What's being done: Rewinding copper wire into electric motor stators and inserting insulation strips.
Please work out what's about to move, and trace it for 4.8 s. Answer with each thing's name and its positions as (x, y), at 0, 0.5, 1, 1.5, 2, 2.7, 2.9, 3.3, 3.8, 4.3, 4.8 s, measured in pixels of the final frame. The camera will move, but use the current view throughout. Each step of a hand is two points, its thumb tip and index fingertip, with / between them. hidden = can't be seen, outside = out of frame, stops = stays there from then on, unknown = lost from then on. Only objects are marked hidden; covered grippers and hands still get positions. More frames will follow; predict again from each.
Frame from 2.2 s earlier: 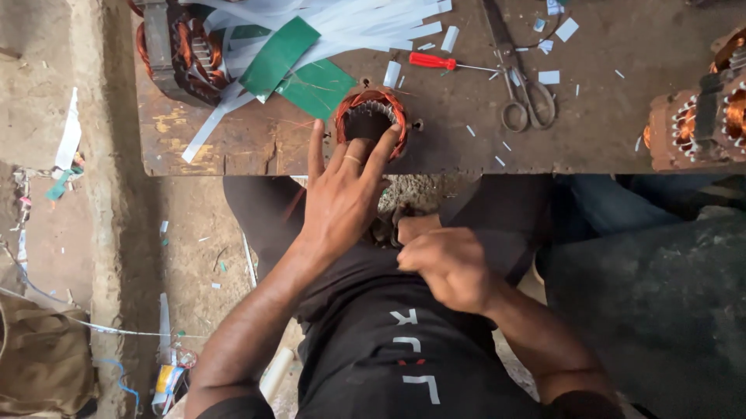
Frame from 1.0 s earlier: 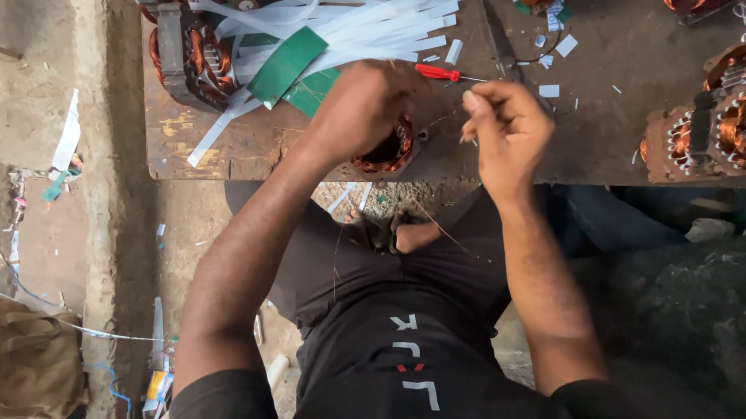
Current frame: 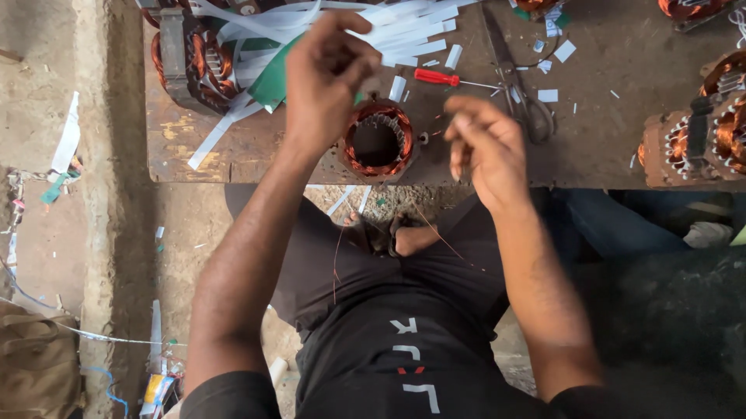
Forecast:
thin copper lead wire: (436, 126) (420, 142) (439, 158) (464, 178) (417, 172) (419, 197) (429, 201) (426, 186) (447, 152) (435, 176) (435, 207)
left hand: (373, 63)/(369, 32) (412, 161)/(399, 148) (404, 166)/(394, 155) (403, 168)/(403, 144) (415, 162)/(414, 153) (403, 173)/(393, 154) (408, 187)/(417, 161) (438, 245)/(433, 234) (431, 176)/(415, 103) (384, 184)/(388, 119) (425, 238)/(433, 204)
right hand: (462, 119)/(452, 103) (439, 117)/(434, 122) (465, 178)/(466, 176) (554, 185)/(549, 185) (421, 172)/(409, 159) (434, 202)/(428, 199) (455, 207)/(448, 204) (422, 131)/(418, 123) (486, 114)/(481, 113) (472, 192)/(468, 190) (472, 206)/(469, 202)

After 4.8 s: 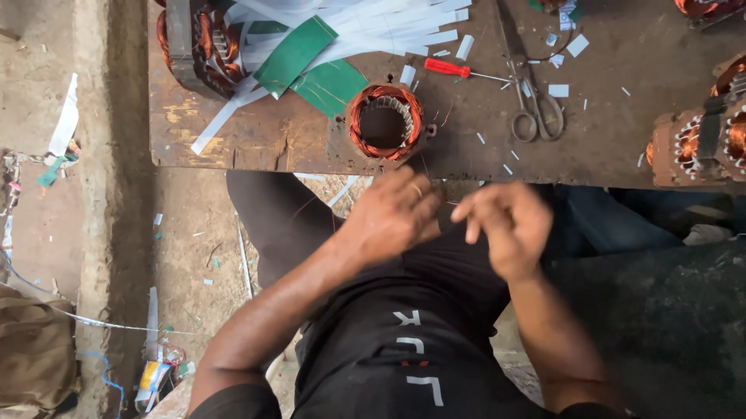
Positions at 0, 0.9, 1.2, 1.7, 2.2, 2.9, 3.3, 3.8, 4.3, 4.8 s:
thin copper lead wire: (443, 200) (434, 139) (454, 139) (438, 149) (419, 162) (373, 171) (364, 133) (396, 135) (400, 112) (403, 95)
left hand: (431, 230)/(441, 197) (406, 159)/(399, 148) (418, 151)/(407, 133) (408, 161)/(396, 145) (417, 166)/(421, 146) (334, 172)/(330, 168) (346, 122)/(349, 122) (396, 195)/(347, 102) (401, 159)/(420, 134) (327, 186)/(324, 176)
right hand: (480, 199)/(477, 195) (459, 116)/(459, 116) (524, 112)/(521, 119) (496, 181)/(498, 191) (454, 165)/(447, 131) (422, 170)/(414, 165) (389, 141)/(378, 139) (427, 115)/(420, 106) (378, 59)/(386, 56) (343, 96)/(367, 92)

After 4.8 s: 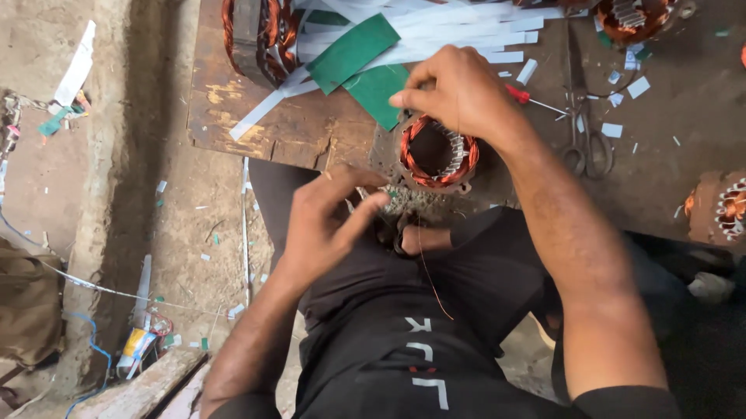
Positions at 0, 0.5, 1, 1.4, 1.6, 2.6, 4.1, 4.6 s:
thin copper lead wire: (456, 111) (459, 118) (423, 92) (426, 111) (440, 106) (502, 79) (458, 179) (474, 183)
left hand: (379, 192)/(375, 181) (428, 204)/(402, 138) (444, 184)/(404, 105) (468, 187)/(424, 110) (482, 155)/(460, 116) (462, 66)/(470, 75) (410, 130)/(410, 120) (396, 161)/(389, 141)
right hand: (397, 101)/(419, 100) (408, 96)/(426, 92) (428, 75)/(436, 72) (436, 102)/(445, 101) (511, 81)/(505, 89) (542, 89)/(550, 65) (451, 122)/(464, 124) (501, 167)/(514, 141)

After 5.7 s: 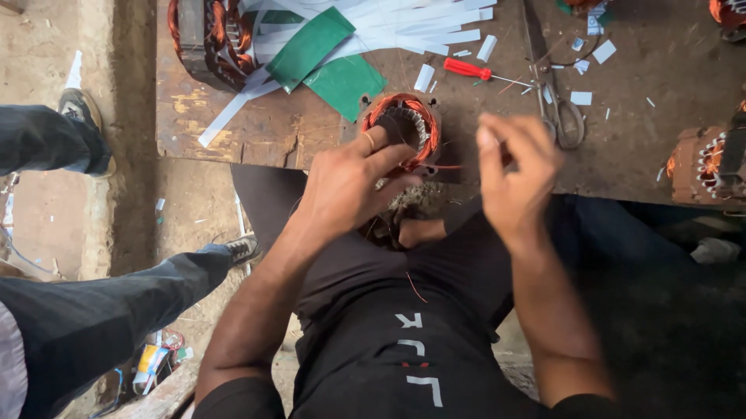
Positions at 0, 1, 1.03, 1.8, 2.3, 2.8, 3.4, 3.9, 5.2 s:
round copper-wound motor stator: (397, 132) (393, 133) (393, 133) (398, 136) (412, 135) (410, 136) (414, 135) (414, 134) (431, 139)
long white insulation strip: hidden (595, 63) (584, 80) (472, 159) (462, 146) (446, 123) (475, 160) (479, 159) (524, 246)
thin copper lead wire: (445, 166) hidden hidden (439, 199) (439, 199) (439, 199) (439, 199) (439, 199) (563, 144)
left hand: (414, 168)/(407, 149) (324, 157)/(321, 145) (326, 155)/(323, 144) (389, 191)/(378, 80) (409, 194)/(421, 85) (412, 194)/(425, 94) (417, 195)/(427, 92) (451, 176)/(420, 87) (449, 185)/(423, 100)
right hand: (480, 132)/(480, 117) (654, 123)/(675, 121) (666, 149)/(685, 146) (457, 123)/(461, 106) (448, 111)/(451, 101) (443, 117)/(446, 105) (453, 117)/(438, 98) (456, 128)/(436, 102) (476, 133)/(465, 113)

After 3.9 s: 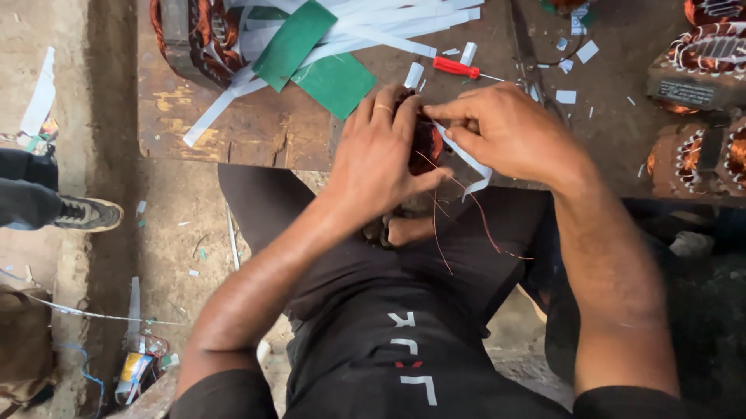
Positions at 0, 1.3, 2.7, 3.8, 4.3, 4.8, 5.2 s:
round copper-wound motor stator: (407, 137) (424, 143) stops
long white insulation strip: (472, 163) (517, 249) (453, 223) (462, 208) (452, 222) (456, 238) (490, 246)
thin copper lead wire: (478, 209) (552, 148) (458, 100) stops
left hand: (444, 179)/(413, 91) (442, 189)/(416, 103) (432, 176)/(407, 104) (447, 171)/(449, 111) (433, 200)/(445, 111) (440, 197)/(442, 107) (444, 200)/(431, 102)
right hand: (449, 132)/(428, 106) (469, 136)/(457, 116) (460, 188)/(452, 124) (457, 170)/(464, 136) (459, 169)/(461, 161) (461, 165)/(463, 159) (463, 152)/(463, 146)

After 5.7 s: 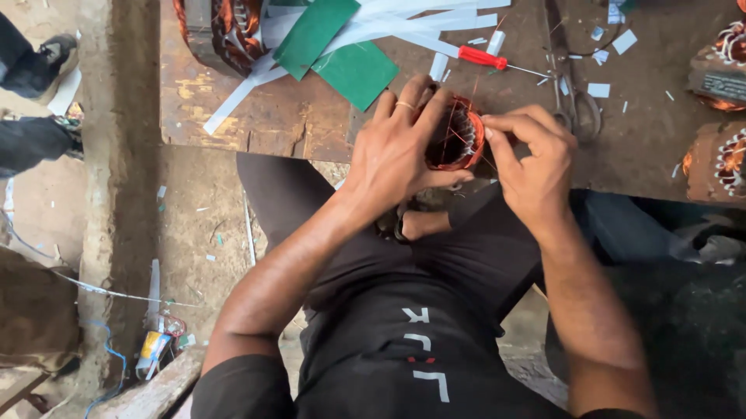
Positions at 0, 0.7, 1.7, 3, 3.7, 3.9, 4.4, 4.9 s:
round copper-wound motor stator: (446, 135) (451, 136) (457, 128) (455, 128) (452, 128) (451, 125) (454, 125) (458, 123)
long white insulation strip: (509, 222) (511, 200) (491, 190) (490, 170) (496, 161) (506, 152) (492, 124) (492, 99)
thin copper lead wire: (477, 81) (477, 81) (477, 81) (477, 81) (477, 81) (489, 98) (520, 140) (500, 139)
left hand: (462, 181)/(443, 86) (441, 193)/(457, 77) (454, 193)/(473, 78) (475, 131)/(474, 79) (483, 128)/(472, 117) (484, 120)/(471, 113) (488, 150)/(483, 139) (487, 152)/(479, 139)
right hand: (491, 129)/(488, 117) (499, 135)/(488, 116) (492, 131)/(508, 90) (498, 139)/(481, 107) (505, 140)/(480, 99) (513, 131)/(479, 97) (532, 95)/(513, 75) (492, 138)/(499, 123)

